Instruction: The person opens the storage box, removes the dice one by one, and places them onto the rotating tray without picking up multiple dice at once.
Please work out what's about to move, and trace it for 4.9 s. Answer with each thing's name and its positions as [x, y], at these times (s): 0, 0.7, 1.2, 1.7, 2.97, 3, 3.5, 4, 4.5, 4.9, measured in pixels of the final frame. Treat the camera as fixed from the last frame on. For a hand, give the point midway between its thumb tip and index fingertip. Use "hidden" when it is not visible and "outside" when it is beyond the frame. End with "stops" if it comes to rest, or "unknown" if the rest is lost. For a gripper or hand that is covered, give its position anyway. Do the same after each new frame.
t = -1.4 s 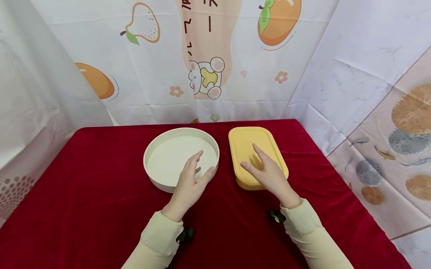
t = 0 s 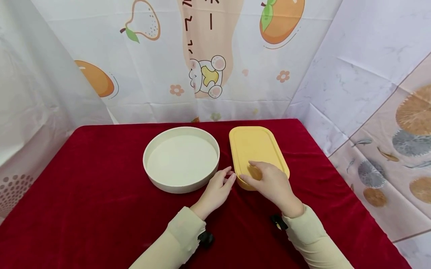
yellow storage box lid: [259, 154] [258, 154] [258, 153] [258, 153] [265, 145] [265, 144] [270, 138] [288, 135] [297, 140] [300, 146]
right hand: [244, 171] [243, 179] [243, 181] [242, 181] [259, 161] [261, 161] [275, 153] [307, 144] [322, 151] [324, 156]

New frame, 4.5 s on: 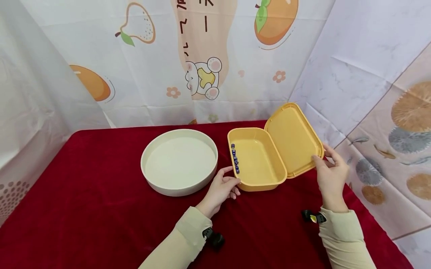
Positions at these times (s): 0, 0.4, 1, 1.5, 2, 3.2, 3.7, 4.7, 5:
yellow storage box lid: [294, 140] [297, 146] [298, 152] [297, 155] stops
left hand: [236, 174] [236, 174] [236, 173] [236, 173] [236, 173] [231, 165] [216, 155] [172, 154] [157, 150]
right hand: [319, 150] [322, 155] [322, 165] [321, 171] [323, 170] [319, 152] [302, 138] [269, 129] [258, 137]

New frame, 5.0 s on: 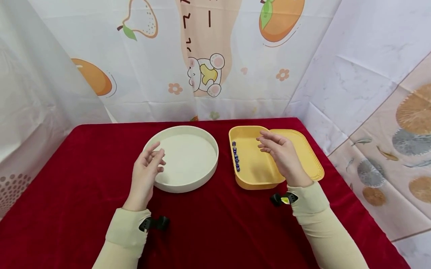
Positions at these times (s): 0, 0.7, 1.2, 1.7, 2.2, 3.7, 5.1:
small blue die: [238, 169] [238, 169] [238, 169] [238, 169] hidden [238, 163] [202, 147]
left hand: [158, 147] [145, 151] [146, 155] [148, 157] stops
right hand: [260, 136] [245, 148] [239, 156] [237, 163] [236, 168] [236, 165] [199, 151]

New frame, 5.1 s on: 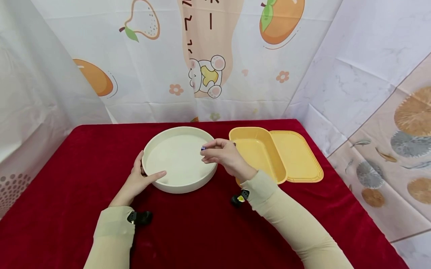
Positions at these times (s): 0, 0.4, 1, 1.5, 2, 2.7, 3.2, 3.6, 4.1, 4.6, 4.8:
small blue die: [203, 148] [194, 150] [188, 154] [183, 157] [182, 159] stops
right hand: [200, 151] [189, 152] [184, 155] [179, 160] [177, 162] [178, 165] [178, 165] [179, 157] [183, 154] [199, 152] [211, 150]

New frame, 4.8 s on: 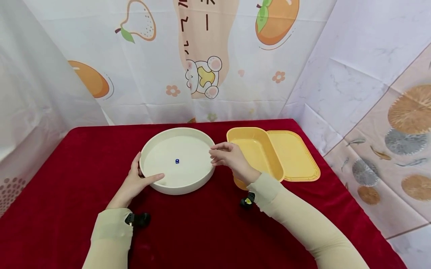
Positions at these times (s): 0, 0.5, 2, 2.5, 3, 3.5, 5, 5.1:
small blue die: [235, 165] [235, 165] [235, 165] [237, 165] [237, 167] [237, 165] [217, 144] [214, 144]
right hand: [208, 150] [228, 151] [234, 167] [233, 170] [234, 171] [234, 170] [213, 146] [210, 147]

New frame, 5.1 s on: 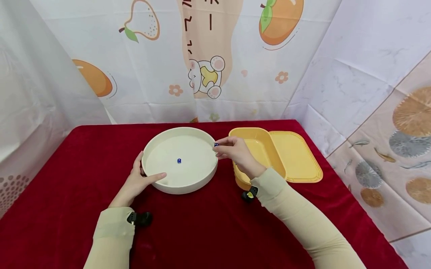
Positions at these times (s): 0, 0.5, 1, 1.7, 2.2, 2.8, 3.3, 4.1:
small blue die: [216, 144] [202, 145] [189, 153] [178, 162] [178, 166] [177, 171] stops
right hand: [212, 147] [196, 148] [184, 156] [173, 167] [173, 171] [173, 175] [174, 164] [207, 129]

